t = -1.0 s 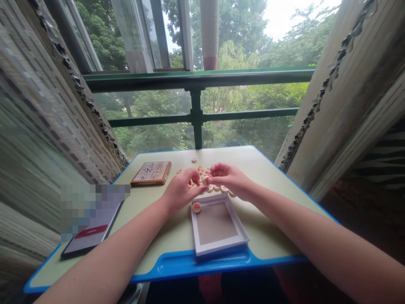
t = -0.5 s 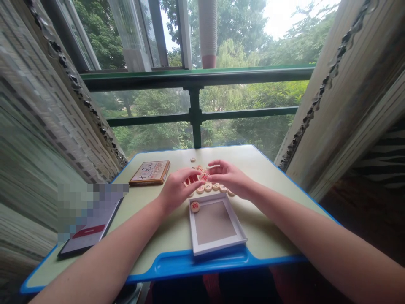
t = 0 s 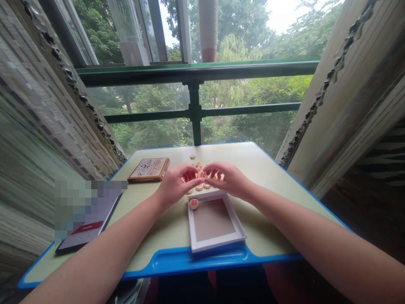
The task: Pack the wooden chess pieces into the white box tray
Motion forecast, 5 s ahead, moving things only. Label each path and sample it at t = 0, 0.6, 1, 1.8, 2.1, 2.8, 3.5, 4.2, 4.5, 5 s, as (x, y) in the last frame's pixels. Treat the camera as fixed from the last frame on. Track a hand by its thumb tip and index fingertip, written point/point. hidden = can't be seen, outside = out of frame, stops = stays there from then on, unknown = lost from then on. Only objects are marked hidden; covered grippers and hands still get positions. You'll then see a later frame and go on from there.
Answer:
round wooden chess piece with red character: (201, 176) (201, 193) (196, 215) stops
left hand: (203, 180)/(198, 174) (189, 181)/(189, 184) (189, 189)/(191, 191) (187, 195)/(191, 201) (187, 195)/(190, 201) (186, 172)/(191, 166) (181, 169)/(186, 166) (181, 172)/(188, 173) (182, 174)/(188, 174) (183, 176)/(190, 176)
right hand: (205, 181)/(203, 173) (206, 195)/(202, 190) (201, 220)/(197, 212) (197, 215)/(196, 215) (198, 217)/(194, 214) (206, 176)/(202, 171) (218, 167)/(212, 166) (215, 169)/(211, 169) stops

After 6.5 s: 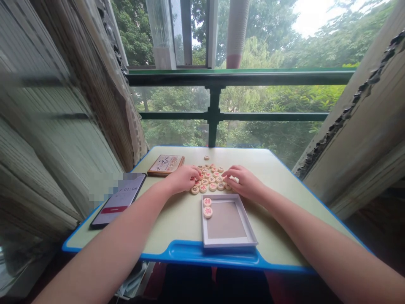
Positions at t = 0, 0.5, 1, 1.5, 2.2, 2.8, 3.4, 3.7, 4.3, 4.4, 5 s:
round wooden chess piece with red character: hidden hidden hidden (192, 172) (203, 173) (210, 179) (213, 180) (215, 178) (215, 181) (215, 183) (210, 189)
left hand: (192, 180)/(201, 183) (193, 177)/(199, 180) (189, 174)/(194, 175) (195, 177)/(196, 175) (204, 176)/(203, 172) (213, 181)/(211, 177) (215, 183)/(216, 179) (216, 183)/(216, 178) (215, 187)/(215, 180) (214, 187)/(214, 181) (209, 192)/(210, 188)
right hand: (226, 178)/(222, 179) (224, 181)/(219, 182) (225, 180)/(221, 181) (223, 181)/(220, 183) (222, 183)/(220, 182) (220, 182)/(219, 180) (219, 183)/(216, 178) (219, 184)/(216, 179) (217, 186)/(216, 181) (217, 186)/(216, 182) (215, 193)/(212, 187)

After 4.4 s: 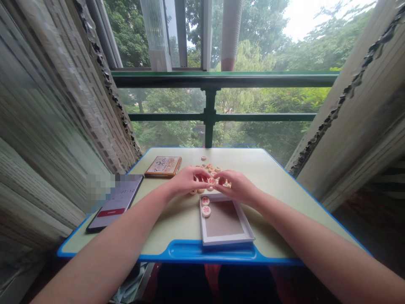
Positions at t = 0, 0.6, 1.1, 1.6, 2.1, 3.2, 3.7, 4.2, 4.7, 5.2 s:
round wooden chess piece with red character: (212, 181) (208, 187) (206, 195) (206, 198) (206, 198) (207, 194) stops
left hand: (212, 185)/(212, 179) (206, 190)/(208, 187) (206, 200)/(206, 194) (206, 203)/(204, 196) (206, 198)/(203, 196) (201, 194)/(198, 196) (203, 192)/(201, 193) (203, 186)/(201, 188) (201, 170)/(200, 171) (199, 163)/(193, 149)
right hand: (214, 185)/(214, 180) (212, 191)/(210, 186) (209, 199)/(209, 193) (210, 201)/(210, 197) (209, 201)/(210, 196) (215, 191)/(215, 193) (218, 187)/(217, 189) (226, 170)/(225, 170) (219, 191)/(219, 193) (218, 190)/(219, 192)

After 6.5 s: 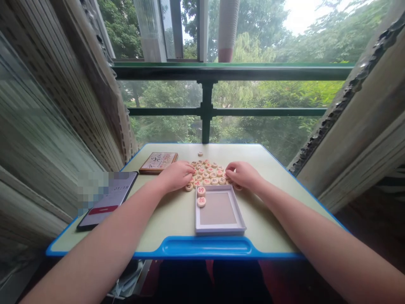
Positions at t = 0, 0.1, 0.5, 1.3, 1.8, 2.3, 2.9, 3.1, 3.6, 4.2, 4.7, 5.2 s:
round wooden chess piece with red character: hidden hidden hidden hidden hidden hidden (197, 169) (199, 167) (206, 170) (207, 175) stops
left hand: (190, 174)/(197, 176) (191, 175)/(197, 176) (188, 169)/(196, 170) (186, 174)/(198, 175) (185, 171)/(197, 168) (186, 176)/(199, 172) (199, 171)/(199, 171) (200, 169)/(201, 162) (206, 175)/(205, 167) (208, 180)/(210, 173) stops
right hand: (230, 172)/(226, 175) (230, 171)/(226, 173) (230, 171)/(226, 174) (224, 172)/(222, 175) (227, 169)/(222, 170) (229, 170)/(223, 171) (217, 176)/(214, 179) (218, 175)/(214, 174) (212, 178)/(207, 173) (212, 176)/(208, 175) (211, 179)/(210, 175) (211, 179)/(209, 175)

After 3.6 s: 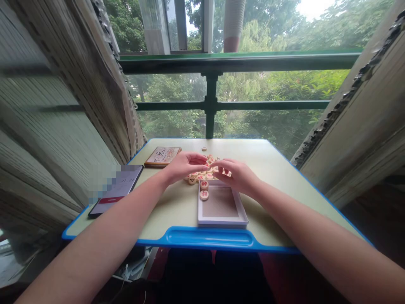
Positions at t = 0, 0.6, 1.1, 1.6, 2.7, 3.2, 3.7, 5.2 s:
round wooden chess piece with red character: (209, 165) (210, 169) (211, 169) (211, 170) (209, 180) (206, 186) (206, 189) (204, 192)
left hand: (209, 170)/(209, 161) (210, 174)/(213, 167) (210, 175)/(211, 168) (211, 176)/(212, 169) (206, 186)/(207, 179) (204, 191)/(204, 184) (202, 195)/(202, 186) (203, 197)/(201, 191)
right hand: (215, 173)/(210, 168) (215, 171)/(212, 169) (214, 173)/(213, 169) (214, 174)/(212, 170) (213, 183)/(212, 179) (212, 190)/(210, 187) (209, 193)/(209, 189) (205, 198)/(210, 193)

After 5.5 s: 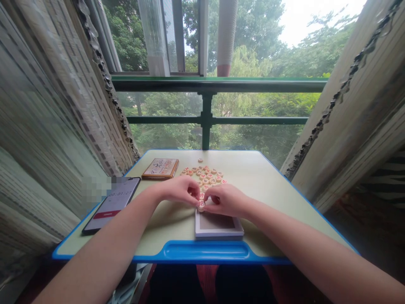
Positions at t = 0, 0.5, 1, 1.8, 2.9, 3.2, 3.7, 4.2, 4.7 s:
round wooden chess piece with red character: hidden hidden hidden hidden (225, 181) (225, 182) (226, 176) (223, 174) (217, 181)
left hand: (201, 208)/(198, 202) (199, 195)/(194, 195) (199, 191)/(195, 193) (213, 175)/(212, 171) (225, 182)/(224, 181) (225, 182)/(224, 180) (227, 178)/(224, 177) (224, 180)/(221, 177) (215, 184)/(215, 179)
right hand: (204, 209)/(207, 203) (215, 196)/(213, 194) (217, 192)/(214, 193) (229, 174)/(226, 174) (229, 185)/(228, 182) (228, 185)/(227, 183) (228, 179)/(228, 178) (225, 178)/(225, 175) (218, 185)/(218, 182)

